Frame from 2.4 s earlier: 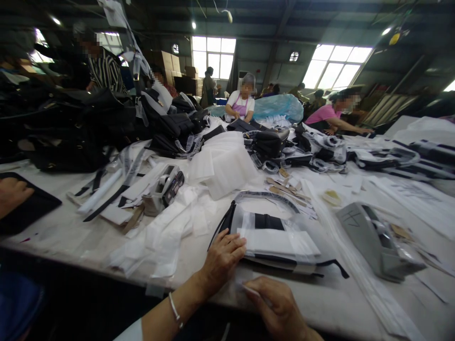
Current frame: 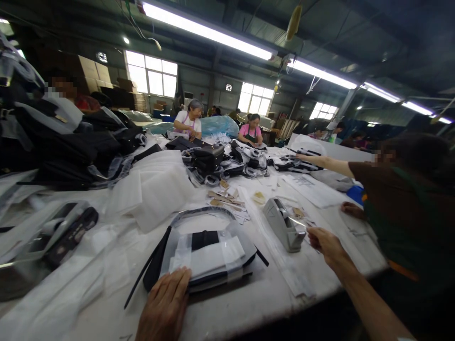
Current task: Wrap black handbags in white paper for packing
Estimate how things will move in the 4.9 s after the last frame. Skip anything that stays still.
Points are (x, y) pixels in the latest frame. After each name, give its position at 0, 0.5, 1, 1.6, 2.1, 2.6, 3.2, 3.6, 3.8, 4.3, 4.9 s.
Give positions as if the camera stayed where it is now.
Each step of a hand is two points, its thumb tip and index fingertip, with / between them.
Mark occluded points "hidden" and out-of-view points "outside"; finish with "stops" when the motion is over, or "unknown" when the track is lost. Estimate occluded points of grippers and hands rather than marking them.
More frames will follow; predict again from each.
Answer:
black handbag with white wrapping: (202, 254) (206, 257) (208, 258) (210, 257) (205, 257) (204, 257) (203, 256) (204, 256) (207, 257) (206, 263) (205, 256)
piece of clear tape: (304, 225) (301, 247) (173, 264) (175, 264) hidden hidden hidden hidden hidden hidden hidden
left hand: (180, 291)/(192, 274) (178, 294)/(191, 274) (179, 296)/(191, 274) (178, 297)/(190, 275) (199, 284)/(194, 276) (200, 277)/(199, 260) (224, 284)/(226, 252) (228, 287)/(227, 254) (222, 273)/(215, 244) (199, 254)/(190, 236) (199, 252)/(190, 235)
right hand: (305, 230)/(308, 234) (297, 253)/(304, 256) (186, 261)/(186, 258) (196, 217)/(196, 212) (222, 269)/(217, 243) (227, 285)/(223, 242) (237, 278)/(229, 250) (227, 259)/(224, 234) (220, 270)/(219, 246) (216, 255)/(217, 235) (210, 240)/(214, 229)

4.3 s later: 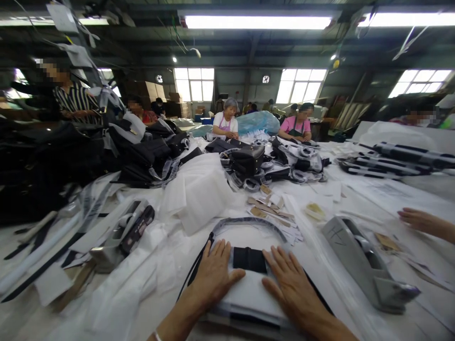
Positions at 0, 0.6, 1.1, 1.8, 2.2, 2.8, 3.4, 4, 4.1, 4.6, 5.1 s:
black handbag with white wrapping: (249, 278) (247, 271) (257, 303) (258, 298) (259, 293) (260, 302) stops
brown hang tag with string: hidden hidden hidden (274, 215) (274, 211) (268, 210) (254, 205) (231, 210) (231, 213) (206, 251) (206, 253)
left hand: (242, 270)/(232, 246) (242, 269)/(231, 244) (238, 315)/(236, 276) (221, 239)/(223, 234) (217, 234)/(220, 237) (215, 236)/(219, 239) (214, 233)/(218, 226) (212, 229)/(216, 235) (209, 227)/(215, 234) (203, 228)/(209, 236) (207, 232)/(212, 234)
right hand: (262, 276)/(262, 251) (254, 257)/(257, 242) (265, 295)/(267, 272) (281, 222)/(279, 226) (275, 214)/(280, 216) (267, 221)/(271, 221) (249, 197)/(252, 202) (229, 202)/(233, 203) (232, 205)/(235, 206) (238, 219)/(231, 243) (213, 250)/(214, 249)

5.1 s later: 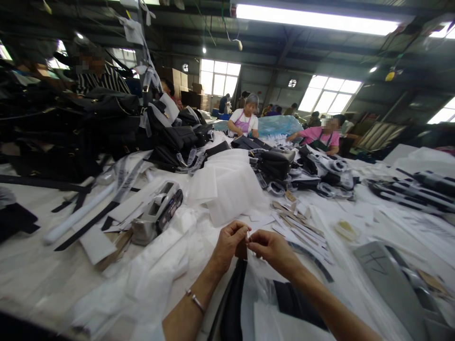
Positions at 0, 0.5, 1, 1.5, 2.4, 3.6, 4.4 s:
brown hang tag with string: (242, 248) (244, 251) (248, 248) (256, 260) (252, 255) (253, 258) (243, 267)
left hand: (248, 228)/(248, 231) (252, 233)/(251, 226) (263, 245)/(265, 252) (246, 226)/(260, 232) (249, 246)/(251, 242) (239, 233)/(236, 238) (238, 233)/(236, 236)
right hand: (249, 247)/(248, 246) (259, 224)/(262, 228) (274, 216)/(262, 223) (274, 220)/(270, 218) (247, 249)/(248, 249) (262, 265)/(262, 260) (247, 272)/(244, 260)

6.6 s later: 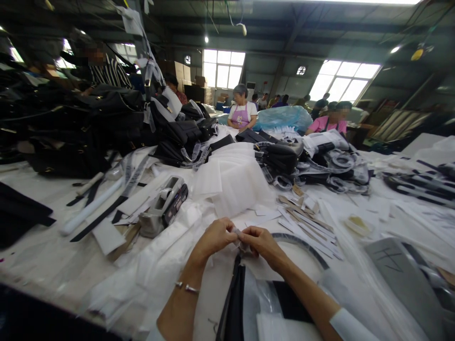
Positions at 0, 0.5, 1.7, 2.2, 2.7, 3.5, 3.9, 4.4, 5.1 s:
black handbag with white wrapping: (286, 314) (286, 315) (302, 302) (300, 251) (294, 234) (309, 306) (304, 300) (300, 299) (296, 294)
brown hang tag with string: (239, 239) (229, 243) hidden hidden hidden hidden hidden hidden hidden
coiled black strap in plastic: (282, 183) (282, 183) (282, 183) (282, 183) (287, 186) (301, 263) (283, 257) (281, 255) (274, 255)
right hand: (239, 233)/(241, 239) (249, 241)/(245, 237) (273, 242)/(269, 241) (282, 198)/(279, 194) (285, 188)/(280, 187) (300, 256)/(285, 248) (286, 244)/(277, 234) (287, 247)/(281, 237) (315, 234)/(313, 233)

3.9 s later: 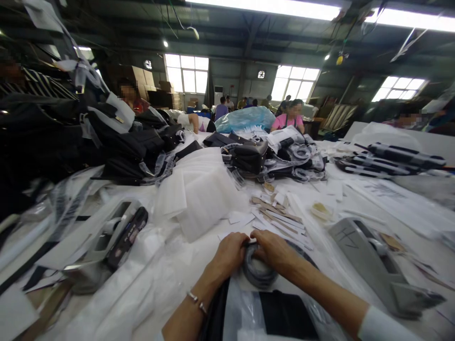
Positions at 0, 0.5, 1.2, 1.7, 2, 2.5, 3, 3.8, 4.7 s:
black handbag with white wrapping: (279, 322) (277, 320) (272, 315) (273, 312) (276, 312) (280, 326) (281, 328) (275, 329) outside
coiled black strap in plastic: (259, 267) (258, 265) (251, 268) (251, 268) (251, 267) (251, 263) (253, 263) (254, 271) (253, 283)
small brown paper strip: hidden hidden (279, 222) (280, 220) (282, 220) (261, 242) (264, 268) hidden (254, 255)
right hand: (261, 251)/(252, 241) (263, 253)/(257, 244) (288, 231)/(286, 231) (289, 231)/(289, 227) (291, 227)/(290, 223) (266, 246)/(266, 243) (259, 254)/(258, 263) (257, 253)/(246, 250) (258, 261)/(263, 262)

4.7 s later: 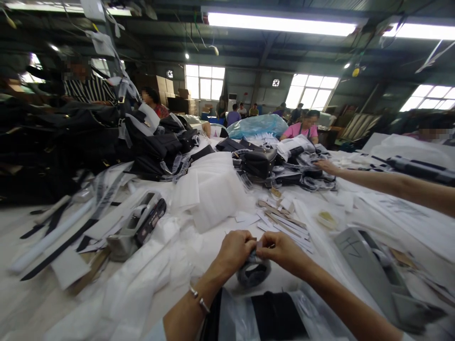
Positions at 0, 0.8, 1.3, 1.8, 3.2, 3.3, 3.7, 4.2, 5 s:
black handbag with white wrapping: (272, 322) outside outside outside outside stops
coiled black strap in plastic: (253, 269) (258, 283) (252, 285) (248, 277) (251, 275) (251, 278) (245, 277) (246, 280) (253, 270)
small brown paper strip: (256, 247) (255, 271) (260, 276) (258, 266) (258, 288) (255, 279) (251, 259) (252, 254) (252, 263)
left hand: (252, 245)/(253, 250) (261, 281)/(256, 268) (256, 278)/(254, 268) (253, 265)/(247, 257) (252, 275)/(251, 261) (252, 274)/(252, 261) (250, 264)/(249, 255) (252, 256)/(247, 258) (254, 280)/(252, 263)
right hand: (259, 252)/(263, 253) (262, 270)/(261, 273) (265, 266)/(258, 272) unknown

